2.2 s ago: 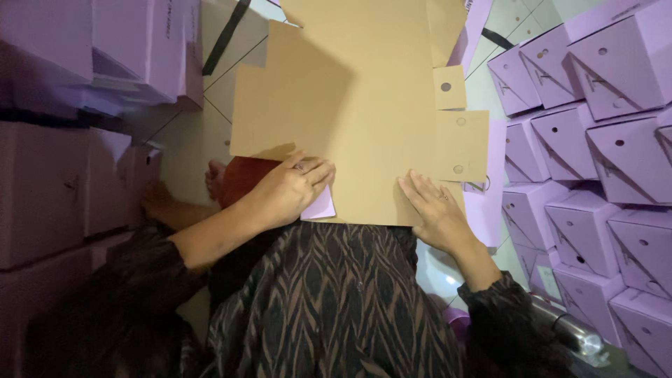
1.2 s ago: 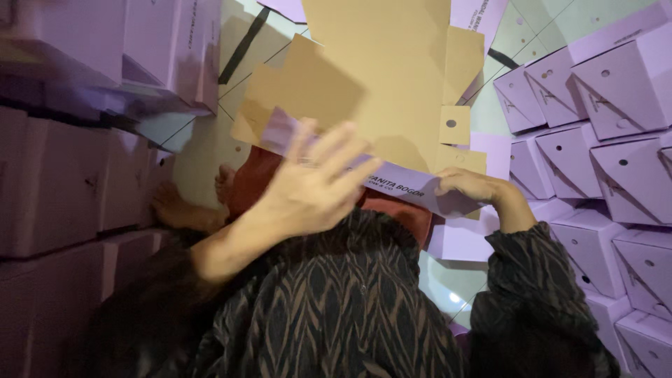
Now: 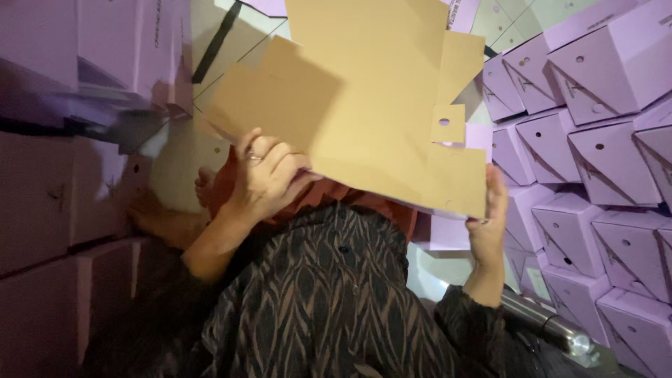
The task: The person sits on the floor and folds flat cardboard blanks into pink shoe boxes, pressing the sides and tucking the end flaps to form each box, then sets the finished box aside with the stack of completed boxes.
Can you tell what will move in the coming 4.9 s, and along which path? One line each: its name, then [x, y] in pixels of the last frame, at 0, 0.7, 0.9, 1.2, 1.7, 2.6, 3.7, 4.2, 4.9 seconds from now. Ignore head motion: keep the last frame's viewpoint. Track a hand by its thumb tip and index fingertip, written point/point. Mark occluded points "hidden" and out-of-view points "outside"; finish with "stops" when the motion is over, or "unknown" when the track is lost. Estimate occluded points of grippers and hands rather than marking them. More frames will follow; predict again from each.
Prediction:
pink and brown cardboard shoe box blank: [362, 105] [330, 107] [320, 107] [329, 106] [344, 96] [346, 87] [350, 88] stops
left hand: [319, 170]/[304, 162] [384, 240]/[366, 216] [379, 230]/[359, 224] [362, 229]/[345, 233] [356, 200]/[341, 203] [362, 189]/[354, 184] [368, 179]/[356, 181] [363, 192]/[357, 188] [364, 190]/[363, 189]
right hand: [467, 214]/[489, 173] [391, 238]/[405, 217] [406, 238]/[412, 214] [414, 226]/[422, 211] [373, 231]/[393, 213] [383, 197]/[375, 194] [378, 187]/[365, 187] [377, 186]/[368, 192] [371, 185]/[361, 185]

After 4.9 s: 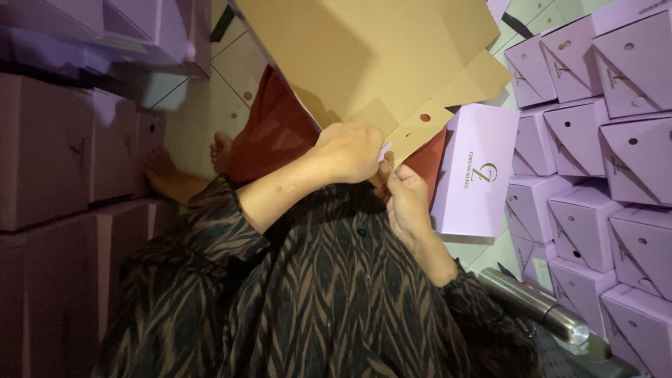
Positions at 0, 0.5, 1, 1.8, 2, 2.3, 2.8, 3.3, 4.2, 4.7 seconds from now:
pink and brown cardboard shoe box blank: [378, 58] [377, 56] [377, 54] [380, 53] [379, 56] [375, 59] [374, 58] [371, 52] [397, 73] [424, 68]
left hand: [380, 169]/[379, 167] [383, 165]/[370, 155] [378, 183]/[379, 155] [368, 174]/[377, 163] [367, 177]/[372, 172] [372, 176]/[362, 176] [366, 172]/[361, 176] [367, 175]/[364, 173] [338, 177]/[338, 168] [341, 185]/[339, 178]
right hand: [387, 163]/[377, 162] [383, 165]/[376, 169] [382, 161]/[378, 169] [381, 169]/[381, 170] [379, 173]/[380, 171] [375, 171]/[377, 166] [373, 161]/[377, 158] [382, 180]/[373, 165] [441, 156]/[449, 145] [430, 156]/[450, 145]

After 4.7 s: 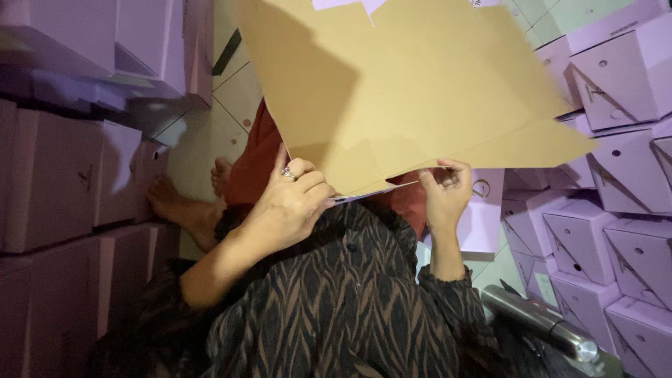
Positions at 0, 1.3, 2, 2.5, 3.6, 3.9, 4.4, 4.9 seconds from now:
pink and brown cardboard shoe box blank: [410, 89] [423, 74] [414, 83] [419, 91] [431, 107] [432, 106] [433, 107] [431, 113]
left hand: [332, 203]/[330, 196] [411, 148]/[388, 155] [397, 147]/[391, 146] [397, 150]/[393, 147] [397, 170]/[390, 167] [396, 170]/[389, 166] [397, 172]/[382, 164] [398, 177]/[388, 174]
right hand: [422, 173]/[441, 162] [411, 165]/[408, 177] [393, 171]/[389, 172] [399, 176]/[395, 177] [397, 190]/[394, 178] [396, 191]/[394, 181] [396, 194]/[394, 182] [396, 196]/[394, 189]

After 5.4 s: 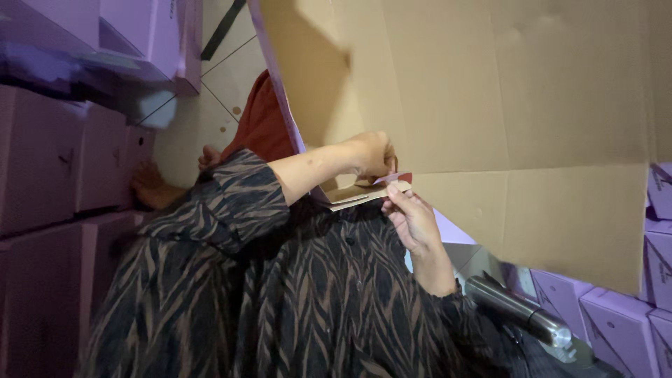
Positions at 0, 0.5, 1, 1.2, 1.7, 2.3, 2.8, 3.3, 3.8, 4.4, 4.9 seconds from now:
pink and brown cardboard shoe box blank: [436, 110] [435, 117] [435, 119] [435, 119] [437, 122] [435, 116] [438, 101] [442, 75] [413, 64] [416, 90] [432, 109]
left hand: [386, 173]/[386, 176] [397, 184]/[387, 171] [394, 182]/[394, 174] [394, 185]/[403, 179] [392, 174]/[386, 170] [388, 202]/[382, 189] [388, 189]/[390, 185] [301, 69]/outside [270, 101]/[217, 59] [356, 171]/[304, 144] [411, 235]/[374, 163]
right hand: [396, 189]/[394, 187] [403, 182]/[393, 180] [403, 185]/[392, 182] [404, 184]/[393, 184] [402, 185]/[394, 180] [403, 184]/[387, 185] [403, 178]/[384, 177] [447, 159]/[438, 153] [454, 109]/[443, 110] [450, 171]/[464, 142] [452, 174]/[505, 158]

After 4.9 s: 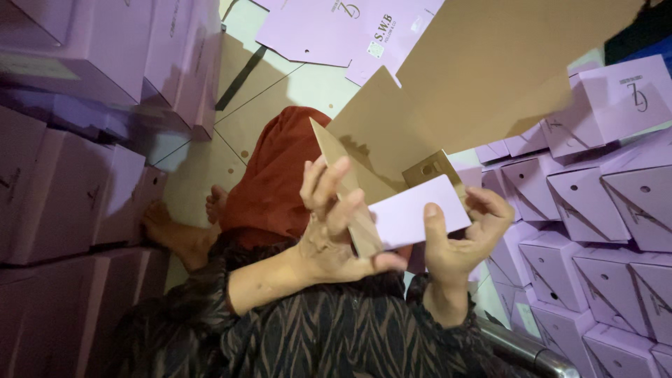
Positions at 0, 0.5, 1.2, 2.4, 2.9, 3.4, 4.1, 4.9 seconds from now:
pink and brown cardboard shoe box blank: [410, 152] [393, 162] [424, 181] [417, 173] [428, 183] [407, 168] [360, 148] [336, 150]
left hand: [396, 261]/[360, 195] [409, 263]/[418, 193] [348, 209]/[374, 170] [384, 185]/[369, 156] [364, 196]/[395, 166] [360, 201]/[356, 188] [371, 226]/[386, 186] [379, 217]/[380, 205]
right hand: [432, 208]/[476, 194] [417, 250]/[423, 222] [506, 254]/[504, 219] [487, 280]/[494, 264] [455, 241]/[462, 228] [411, 230]/[424, 209] [396, 219]/[403, 209] [383, 225]/[401, 201]

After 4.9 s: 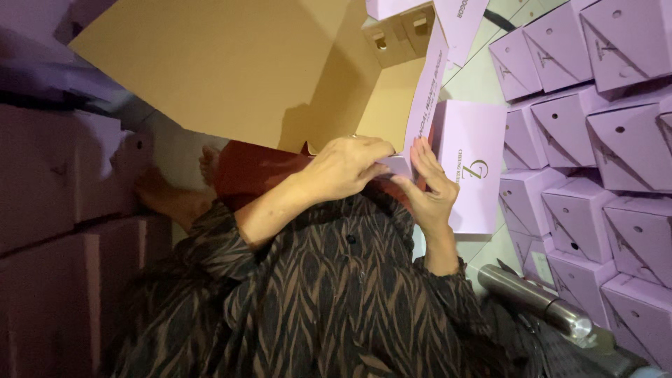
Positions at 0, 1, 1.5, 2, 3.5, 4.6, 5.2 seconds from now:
pink and brown cardboard shoe box blank: [336, 94] [323, 106] [323, 108] [328, 107] [327, 107] [331, 109] [341, 105]
left hand: [387, 171]/[388, 156] [399, 177]/[398, 172] [407, 171]/[403, 169] [412, 162]/[405, 161] [404, 162]/[405, 162] [403, 168]/[406, 166] [400, 187]/[412, 170]
right hand: [394, 176]/[413, 148] [405, 185]/[405, 187] [401, 180]/[400, 183] [407, 180]/[405, 183] [406, 188]/[404, 176] [401, 190]/[397, 185] [411, 196]/[410, 195]

